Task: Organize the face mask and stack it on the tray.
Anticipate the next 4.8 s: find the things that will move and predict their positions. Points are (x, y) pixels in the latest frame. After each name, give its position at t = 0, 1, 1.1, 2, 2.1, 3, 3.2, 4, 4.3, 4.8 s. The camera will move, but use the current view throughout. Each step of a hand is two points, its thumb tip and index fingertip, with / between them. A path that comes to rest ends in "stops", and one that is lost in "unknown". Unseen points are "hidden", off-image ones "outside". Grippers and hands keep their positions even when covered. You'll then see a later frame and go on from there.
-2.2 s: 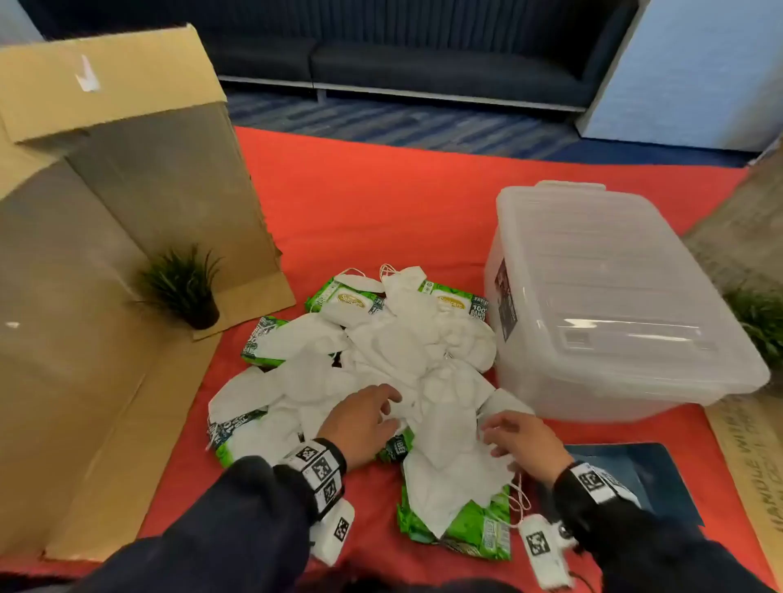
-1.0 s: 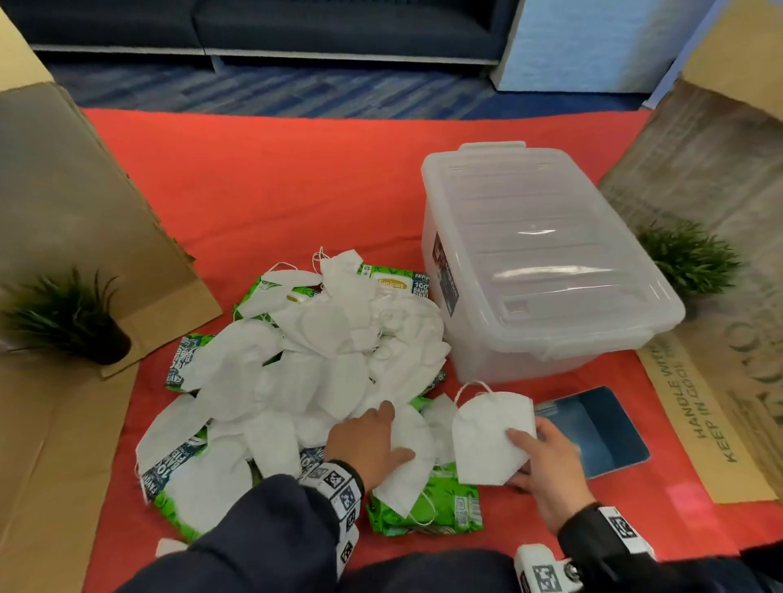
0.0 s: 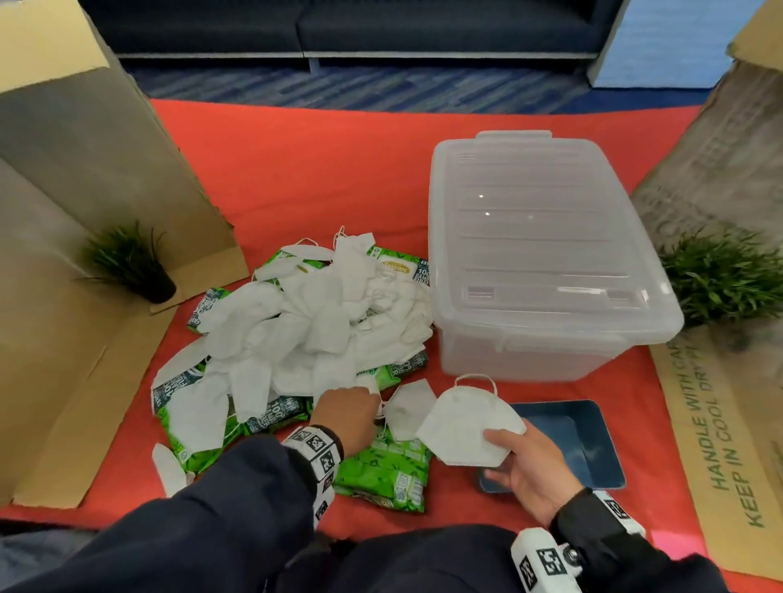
white folded face mask: (467, 427) (428, 408) (415, 409) (331, 415) (331, 419) (326, 401) (344, 375) (499, 419) (524, 410) (520, 419)
white folded face mask: (365, 389) (316, 331) (312, 346) (302, 405) (307, 409) (321, 396) (339, 371) (500, 419) (524, 410) (521, 419)
left hand: (368, 420)/(372, 405) (304, 331)/(288, 318) (310, 332)/(293, 306) (327, 395)/(348, 366) (345, 401)/(365, 344) (305, 363)/(302, 375) (325, 387)/(320, 386) (462, 408)/(456, 403) (497, 411)/(497, 399) (491, 413)/(488, 406)
right hand: (484, 437)/(485, 417) (433, 408)/(430, 392) (423, 399)/(421, 390) (351, 358)/(339, 361) (366, 343)/(342, 349) (377, 378)/(369, 389) (410, 365)/(417, 382) (581, 387)/(594, 400) (562, 399)/(565, 394) (550, 398)/(548, 395)

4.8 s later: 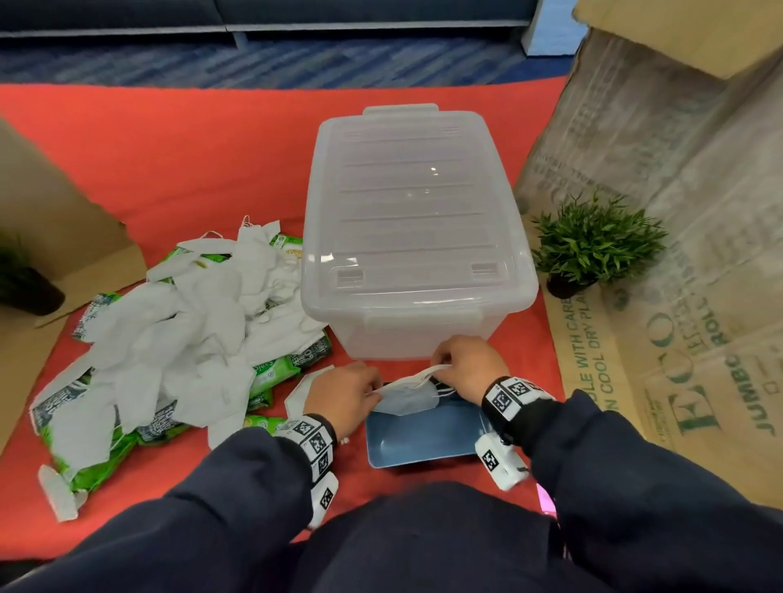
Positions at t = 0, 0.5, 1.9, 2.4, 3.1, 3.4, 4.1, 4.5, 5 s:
white folded face mask: (406, 396) (381, 392) (381, 392) (381, 392) (381, 392) hidden hidden hidden hidden
white folded face mask: (406, 396) (381, 392) (381, 392) (381, 392) (381, 392) hidden hidden hidden hidden
white folded face mask: (303, 394) (303, 394) (204, 400) (200, 411) (231, 407) (224, 409) (416, 405) (408, 398) (401, 400)
white folded face mask: (218, 391) (218, 391) (164, 393) (172, 410) (220, 407) (215, 409) (414, 405) (408, 399) (400, 400)
left hand: (380, 393)/(378, 387) (294, 388)/(290, 389) (137, 367)/(153, 330) (174, 393)/(193, 367) (186, 388)/(206, 382) (187, 381)/(182, 392) (388, 415)/(392, 404) (378, 409)/(371, 396) (341, 400)/(330, 393)
right hand: (437, 372)/(436, 370) (365, 387)/(360, 378) (204, 370)/(213, 377) (190, 344)/(198, 373) (229, 396)/(246, 395) (277, 395)/(304, 398) (450, 386)/(455, 383) (443, 384)/(448, 377) (425, 377)/(431, 372)

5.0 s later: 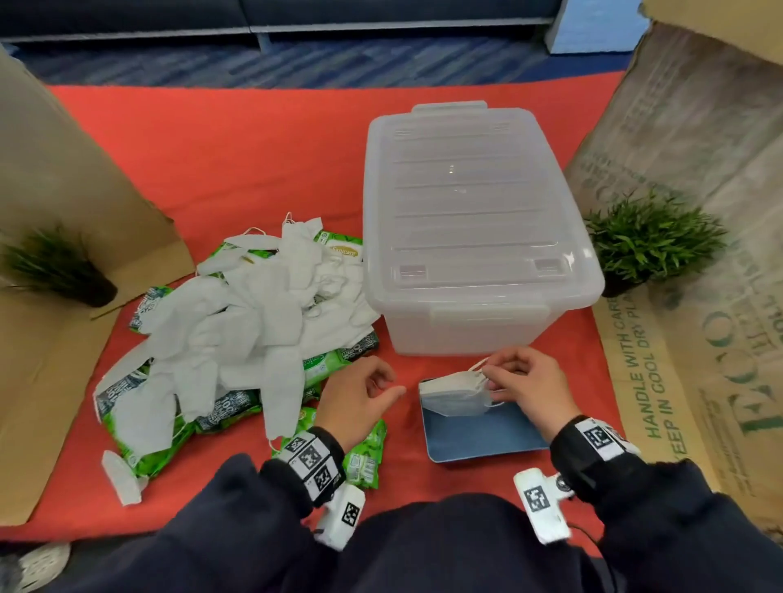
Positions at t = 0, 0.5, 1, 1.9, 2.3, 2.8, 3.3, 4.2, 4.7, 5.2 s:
white folded face mask: (144, 416) (144, 416) (144, 416) (161, 353) (158, 313) (92, 297) (171, 346) (186, 359) (238, 338) (181, 308)
white folded face mask: hidden hidden hidden hidden hidden (258, 346) (255, 370) (281, 340) (256, 353) (208, 334)
left hand: (403, 393)/(392, 386) (225, 373)/(215, 357) (239, 396)/(249, 352) (174, 376)/(161, 361) (186, 317)/(164, 288) (89, 296)/(84, 288) (162, 358)/(157, 336) (177, 345)/(189, 335) (241, 341)/(238, 324) (178, 294)/(176, 281)
right hand: (485, 372)/(491, 367) (339, 353)/(337, 357) (244, 371)/(257, 357) (290, 329)/(282, 319) (265, 326)/(287, 318) (283, 361)/(287, 335) (260, 345)/(281, 347) (289, 334)/(302, 330) (288, 348)/(276, 333) (232, 293)/(261, 290)

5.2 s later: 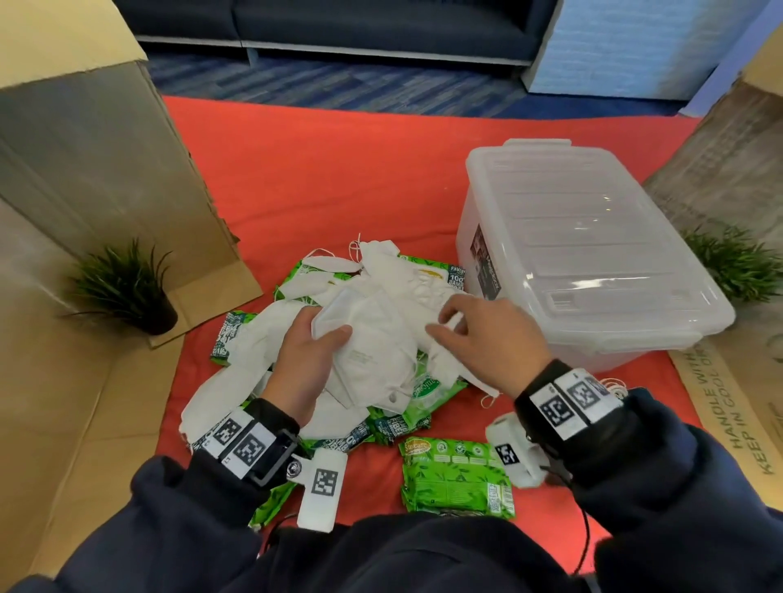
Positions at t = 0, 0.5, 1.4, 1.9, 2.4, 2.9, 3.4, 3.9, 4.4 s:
white folded face mask: (361, 340) (312, 293) (416, 367) (409, 378) (443, 383) (533, 426) (632, 421) (623, 423) (629, 424)
white folded face mask: (380, 367) (399, 347) (426, 370) (415, 383) (443, 383) (533, 426) (632, 421) (623, 423) (629, 424)
left hand: (346, 325)/(342, 311) (302, 286)/(298, 278) (397, 387)/(409, 376) (389, 394)/(403, 384) (402, 361)/(410, 351) (500, 400)/(508, 398) (592, 411)/(588, 405) (583, 431)/(582, 412) (521, 422)/(517, 417)
right hand: (426, 324)/(441, 320) (406, 346)/(405, 345) (474, 325)/(484, 355) (463, 350)/(475, 364) (456, 377)/(466, 371) (534, 419)/(531, 409) (660, 410)/(657, 405) (633, 416)/(635, 407) (624, 400)/(628, 399)

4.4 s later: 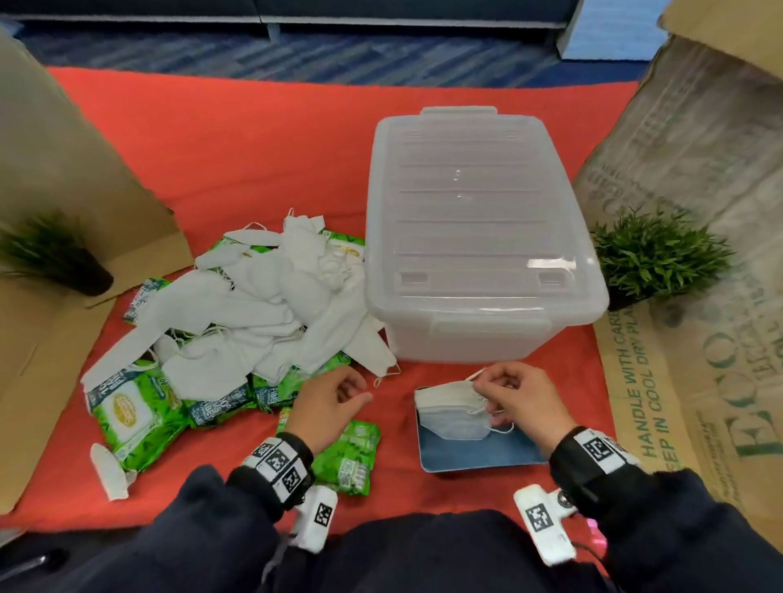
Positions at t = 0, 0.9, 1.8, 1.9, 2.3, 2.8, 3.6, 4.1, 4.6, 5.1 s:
white folded face mask: (208, 367) (201, 362) (177, 343) (156, 313) (249, 351) (233, 371) (255, 362) (288, 387) (366, 393) (459, 411)
white folded face mask: hidden hidden (318, 355) (323, 357) (296, 348) (265, 375) (273, 363) (299, 387) (369, 393) (459, 410)
left hand: (371, 401)/(365, 395) (183, 359)/(183, 353) (160, 333)/(188, 327) (133, 304)/(161, 293) (204, 386)/(233, 370) (215, 341)/(218, 331) (198, 353)/(209, 340) (255, 362)/(246, 364) (338, 374)/(319, 381) (440, 429)/(443, 409)
right hand: (476, 387)/(481, 387) (230, 364)/(242, 348) (297, 340)/(312, 309) (293, 339)/(307, 318) (278, 304)/(253, 321) (228, 363)/(236, 345) (258, 357)/(264, 350) (303, 383)/(311, 385) (447, 383)/(449, 381) (505, 416)/(511, 414)

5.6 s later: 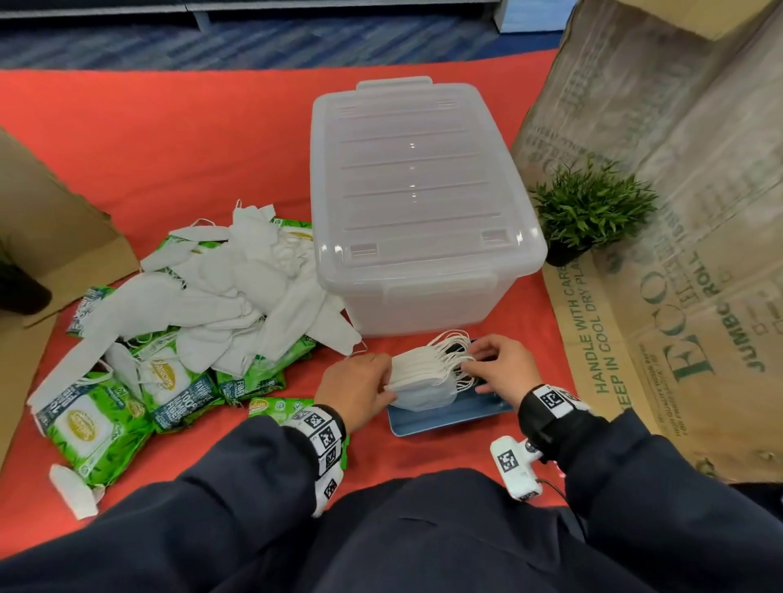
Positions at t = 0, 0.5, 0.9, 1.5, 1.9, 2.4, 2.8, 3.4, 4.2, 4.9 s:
white folded face mask: (125, 367) (125, 367) (116, 365) (134, 346) (146, 362) (168, 343) (207, 341) (170, 326) (210, 356) (361, 383)
white folded face mask: (202, 347) (202, 347) (202, 347) (214, 331) (270, 363) (252, 346) (230, 346) (197, 345) (227, 361) (364, 384)
left hand: (395, 395)/(380, 383) (214, 373)/(201, 375) (124, 373)/(108, 347) (132, 339)/(124, 317) (135, 343)/(141, 336) (134, 351)/(147, 320) (170, 349)/(185, 328) (153, 316)/(166, 314) (194, 355)/(212, 326) (334, 370)/(333, 368)
right hand: (463, 368)/(468, 357) (317, 362)/(321, 361) (207, 342)/(213, 340) (213, 335)/(221, 327) (278, 366)/(275, 351) (245, 354)/(251, 344) (212, 339)/(223, 321) (180, 315)/(191, 289) (224, 340)/(241, 338) (378, 366)/(381, 361)

